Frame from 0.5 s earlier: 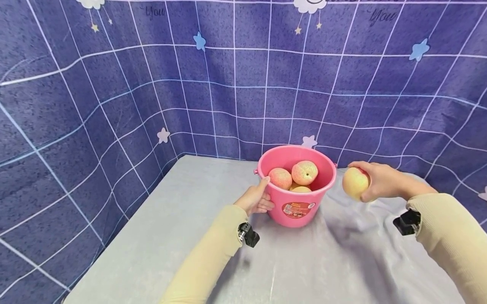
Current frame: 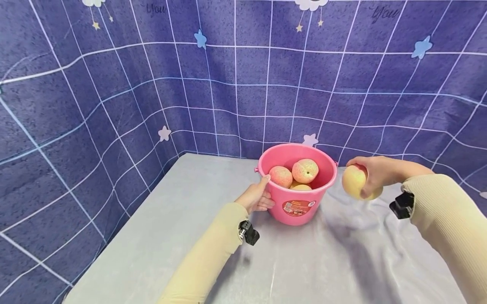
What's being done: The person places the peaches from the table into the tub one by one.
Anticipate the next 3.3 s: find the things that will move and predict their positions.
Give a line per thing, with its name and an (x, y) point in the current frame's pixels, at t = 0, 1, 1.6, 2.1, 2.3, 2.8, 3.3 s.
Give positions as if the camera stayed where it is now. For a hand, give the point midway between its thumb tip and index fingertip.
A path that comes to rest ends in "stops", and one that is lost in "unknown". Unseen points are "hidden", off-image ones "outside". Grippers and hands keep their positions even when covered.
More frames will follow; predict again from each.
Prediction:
yellow peach with a red blush: (355, 182) (329, 158) (314, 163) (308, 167) (308, 171) (305, 174) hidden
right hand: (350, 182) (322, 158) (308, 162) (302, 169) (302, 172) (301, 173) unknown

